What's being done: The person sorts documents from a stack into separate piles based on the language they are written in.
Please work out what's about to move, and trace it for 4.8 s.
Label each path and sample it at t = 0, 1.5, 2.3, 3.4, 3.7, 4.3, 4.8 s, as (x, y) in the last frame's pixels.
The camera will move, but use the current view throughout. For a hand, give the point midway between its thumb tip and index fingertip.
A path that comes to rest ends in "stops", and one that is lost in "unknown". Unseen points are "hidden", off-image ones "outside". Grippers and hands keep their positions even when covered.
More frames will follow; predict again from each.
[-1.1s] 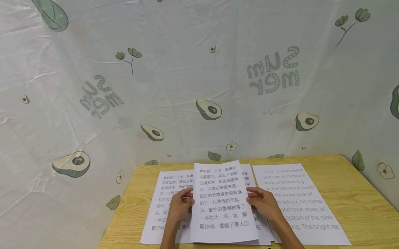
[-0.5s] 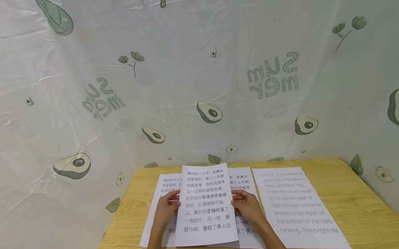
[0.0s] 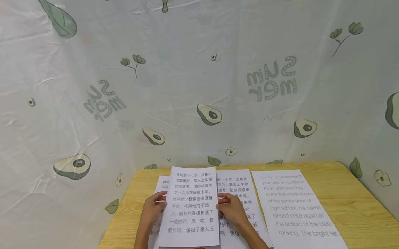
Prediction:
white sheet with Chinese text: (191, 205) (173, 207) stops
white sheet with Chinese text: (237, 190) (237, 190) (237, 190) (237, 190) (237, 190) (232, 207) (232, 206)
left hand: (170, 197) (155, 200) (160, 197) (205, 193) (209, 193) (209, 195) (210, 198)
right hand: (221, 200) (202, 202) (210, 202) (256, 197) (260, 197) (261, 199) (260, 202)

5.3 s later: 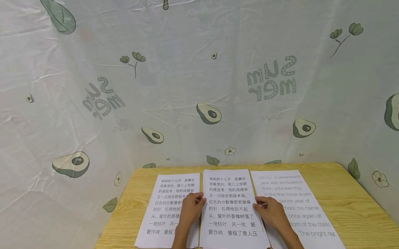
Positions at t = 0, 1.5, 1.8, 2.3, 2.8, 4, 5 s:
white sheet with Chinese text: (231, 205) (231, 206) (230, 204) (217, 204) (203, 203) (177, 206) (173, 208)
left hand: (209, 196) (209, 197) (206, 197) (194, 195) (181, 195) (157, 198) (153, 200)
right hand: (258, 201) (258, 198) (258, 197) (245, 197) (232, 197) (206, 200) (200, 202)

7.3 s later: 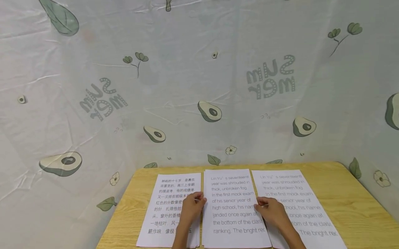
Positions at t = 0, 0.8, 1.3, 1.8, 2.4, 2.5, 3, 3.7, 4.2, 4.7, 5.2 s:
white sheet with English text: (233, 205) (232, 205) (231, 205) (232, 205) (234, 204) (237, 204) (252, 202) (272, 202) (288, 203) (295, 204) (295, 205)
left hand: (209, 196) (210, 196) (212, 195) (210, 197) (211, 196) (212, 196) (224, 194) (243, 193) (258, 192) (267, 193) (268, 195)
right hand: (259, 202) (257, 201) (256, 201) (258, 199) (262, 199) (264, 199) (280, 197) (301, 199) (317, 200) (325, 200) (324, 201)

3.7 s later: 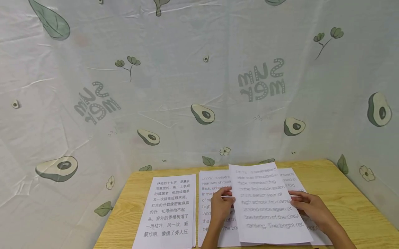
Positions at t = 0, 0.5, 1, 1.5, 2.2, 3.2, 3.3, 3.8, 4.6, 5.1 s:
white sheet with English text: (265, 201) (280, 201) (287, 202) stops
white sheet with English text: (212, 188) (212, 188) (212, 188) (212, 188) (212, 188) (212, 188) (212, 188) (212, 188) (225, 203) (226, 203)
left hand: (237, 193) (252, 191) (260, 192) (261, 194) (248, 189) (204, 191) (202, 191) (201, 192) (203, 194) (206, 200)
right hand: (293, 196) (308, 197) (316, 196) (315, 197) (308, 193) (261, 194) (260, 194) (254, 195) (254, 197) (252, 199)

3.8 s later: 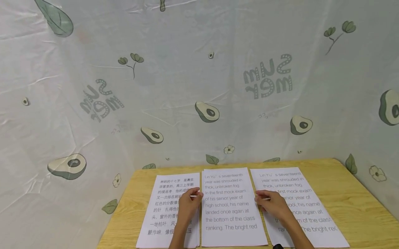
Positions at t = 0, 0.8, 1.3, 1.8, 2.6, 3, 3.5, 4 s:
white sheet with English text: (230, 204) (230, 204) (231, 204) (231, 204) (231, 203) (232, 201) (239, 202) (243, 201)
left hand: (204, 191) (206, 194) (209, 199) (210, 194) (208, 195) (209, 194) (214, 194) (217, 193)
right hand: (259, 195) (259, 197) (257, 199) (255, 198) (257, 196) (260, 194) (267, 194) (270, 193)

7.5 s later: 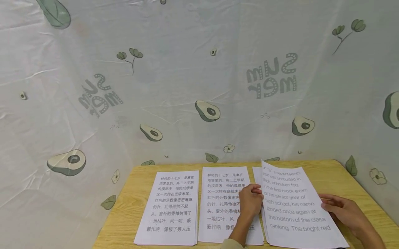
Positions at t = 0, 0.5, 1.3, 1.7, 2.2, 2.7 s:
left hand: (266, 191) (261, 189) (228, 189) (215, 189) (206, 191) (208, 198)
right hand: (320, 200) (326, 200) (278, 194) (264, 195) (259, 197) (256, 199)

